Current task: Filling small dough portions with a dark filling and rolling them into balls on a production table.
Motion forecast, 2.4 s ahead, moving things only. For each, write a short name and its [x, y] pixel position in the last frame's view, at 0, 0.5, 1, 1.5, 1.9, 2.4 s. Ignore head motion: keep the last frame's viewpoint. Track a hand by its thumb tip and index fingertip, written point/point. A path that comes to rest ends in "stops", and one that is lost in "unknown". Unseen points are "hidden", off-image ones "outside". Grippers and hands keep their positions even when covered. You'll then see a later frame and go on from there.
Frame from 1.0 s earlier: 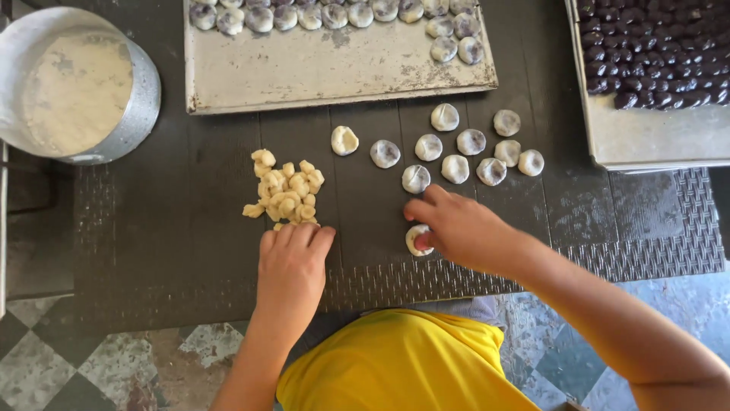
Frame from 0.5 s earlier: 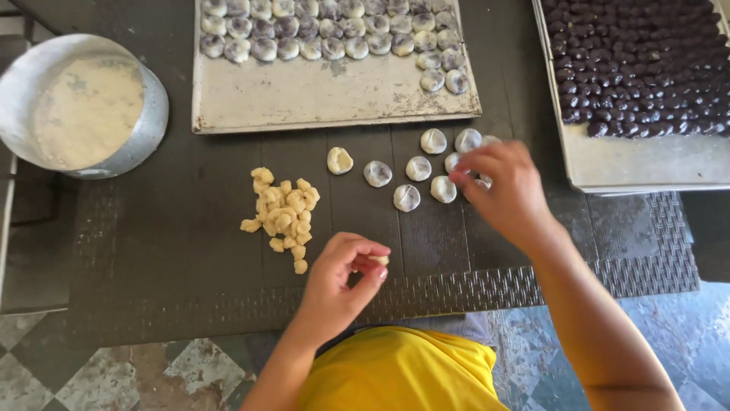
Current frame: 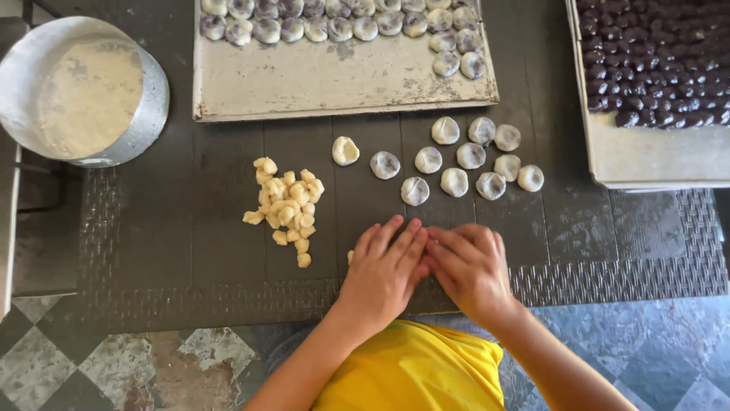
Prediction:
pale dough portion: [410, 248] [434, 239] [432, 238] [431, 236] [432, 248] [445, 253]
dark filling piece: hidden hidden [629, 131] [431, 241] hidden hidden
left hand: [426, 265]/[426, 233] [376, 265]/[382, 242] [418, 239]/[419, 223] [426, 233]/[423, 230] [432, 257]/[434, 242] [446, 253]/[448, 237]
right hand: [426, 257]/[427, 244] [582, 174]/[579, 145] [632, 146]/[640, 132] [447, 260]/[436, 246] [437, 255]/[438, 239] [445, 250]/[445, 243]

